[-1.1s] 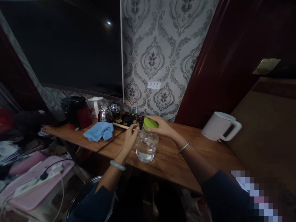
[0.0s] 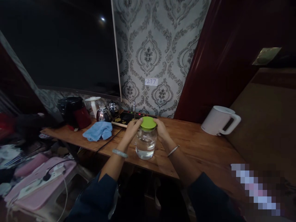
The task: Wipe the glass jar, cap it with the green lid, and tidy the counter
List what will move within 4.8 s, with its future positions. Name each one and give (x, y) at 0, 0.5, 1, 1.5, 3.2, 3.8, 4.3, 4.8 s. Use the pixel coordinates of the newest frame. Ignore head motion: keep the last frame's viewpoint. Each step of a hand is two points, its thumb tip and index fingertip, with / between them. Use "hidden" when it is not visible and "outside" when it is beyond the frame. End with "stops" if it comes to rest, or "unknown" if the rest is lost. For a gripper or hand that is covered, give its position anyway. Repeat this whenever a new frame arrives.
blue cloth: (99, 131) (99, 131) (99, 131) (99, 131) (99, 131) (99, 131) (118, 142) (151, 161)
left hand: (143, 119)/(145, 124) (143, 119)/(144, 124) (142, 120)/(143, 125) (142, 120)/(143, 125) (139, 141)/(134, 132) (117, 128)/(112, 125) unknown
right hand: (153, 119)/(150, 120) (152, 119)/(148, 117) (152, 119)/(148, 117) (151, 118)/(148, 117) (157, 139)/(154, 131) unknown

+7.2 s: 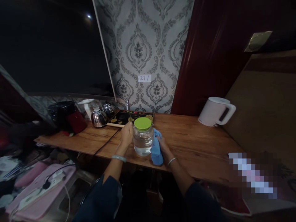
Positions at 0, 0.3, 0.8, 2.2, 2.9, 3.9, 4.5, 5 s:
green jar lid: (143, 123) (143, 123) (143, 123) (141, 124) (145, 123) (153, 122) stops
glass jar with handle: (143, 141) (143, 140) (143, 138) (142, 142) (146, 142) (152, 139) stops
blue cloth: (156, 149) (153, 157) (142, 159) (131, 164) (134, 136) (127, 137) (142, 146) (140, 129)
left hand: (131, 122)/(132, 130) (131, 123)/(132, 130) (132, 123)/(134, 128) (128, 155)/(127, 149) (133, 136)/(131, 128) (124, 134)/(123, 128) (141, 137)/(141, 135) (140, 123)/(142, 121)
right hand: (154, 134)/(152, 134) (155, 147)/(156, 141) (145, 169)/(138, 159) (142, 132)/(141, 123) (147, 131)/(144, 123) (160, 123)/(159, 113) (153, 123)/(149, 120) (154, 122)/(149, 120)

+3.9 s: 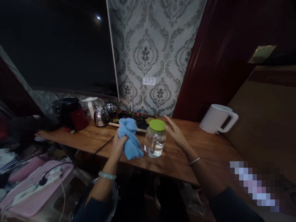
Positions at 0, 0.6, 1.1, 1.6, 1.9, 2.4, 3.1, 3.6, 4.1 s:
glass jar with handle: (155, 142) (155, 143) (155, 143) (155, 143) (156, 142) (152, 133) (154, 144) (156, 140) (156, 140)
blue cloth: (130, 138) (144, 148) (143, 130) (145, 143) (147, 149) (160, 148) (94, 130) (96, 133) (96, 133)
left hand: (128, 135)/(126, 129) (143, 139)/(144, 137) (144, 125)/(145, 123) (145, 132)/(149, 131) (145, 144)/(144, 140) (155, 160)/(158, 145) (92, 132)/(89, 123) (129, 141)/(128, 135) (154, 144)/(154, 142)
right hand: (164, 126)/(163, 116) (157, 125)/(153, 122) (158, 125)/(153, 123) (159, 126)/(153, 123) (159, 125)/(153, 123) (159, 125)/(153, 123) (159, 127)/(153, 124) (162, 128)/(165, 119) (157, 151)/(155, 147)

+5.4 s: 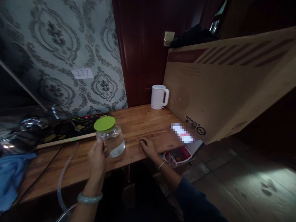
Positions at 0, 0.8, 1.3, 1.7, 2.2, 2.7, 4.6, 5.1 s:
green jar lid: (105, 123) (126, 112) (131, 107) (133, 108) (136, 102) (141, 97) (144, 91) (146, 94)
glass jar with handle: (112, 142) (129, 128) (134, 122) (135, 122) (137, 116) (141, 109) (144, 102) (147, 105)
left hand: (101, 138)/(103, 147) (122, 121)/(122, 131) (128, 114)/(129, 122) (122, 128)/(122, 126) (125, 140)/(125, 135) (126, 142)/(126, 137) (126, 147)/(125, 140) (131, 145)/(130, 140)
right hand: (141, 142)/(138, 141) (141, 143)/(138, 141) (134, 139)/(142, 127) (130, 131)/(141, 123) (133, 125)/(141, 118) (138, 115)/(146, 110) (141, 109)/(150, 105) (142, 113)/(145, 111)

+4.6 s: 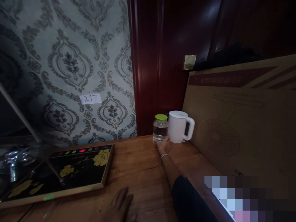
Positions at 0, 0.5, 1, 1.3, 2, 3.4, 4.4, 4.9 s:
blue cloth: hidden hidden hidden hidden hidden (163, 218) (166, 201) (166, 201)
left hand: (130, 213)/(131, 197) outside/(138, 206) outside outside outside outside unknown
right hand: (156, 140)/(169, 135) (159, 149)/(162, 145) (143, 203)/(142, 188) (144, 214)/(143, 194) (141, 213)/(141, 204) outside/(147, 209) unknown

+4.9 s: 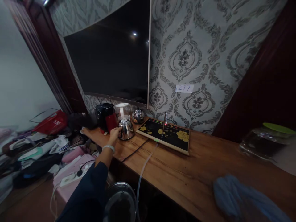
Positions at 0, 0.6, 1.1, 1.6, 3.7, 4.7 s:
steel gooseneck kettle: (125, 129) (124, 147) (165, 165) (171, 163) (170, 158) (169, 158)
left hand: (123, 126)/(120, 131) (113, 143)/(109, 150) (154, 156)/(146, 164) (161, 153)/(158, 164) (158, 152)/(155, 158) (155, 153)/(151, 155)

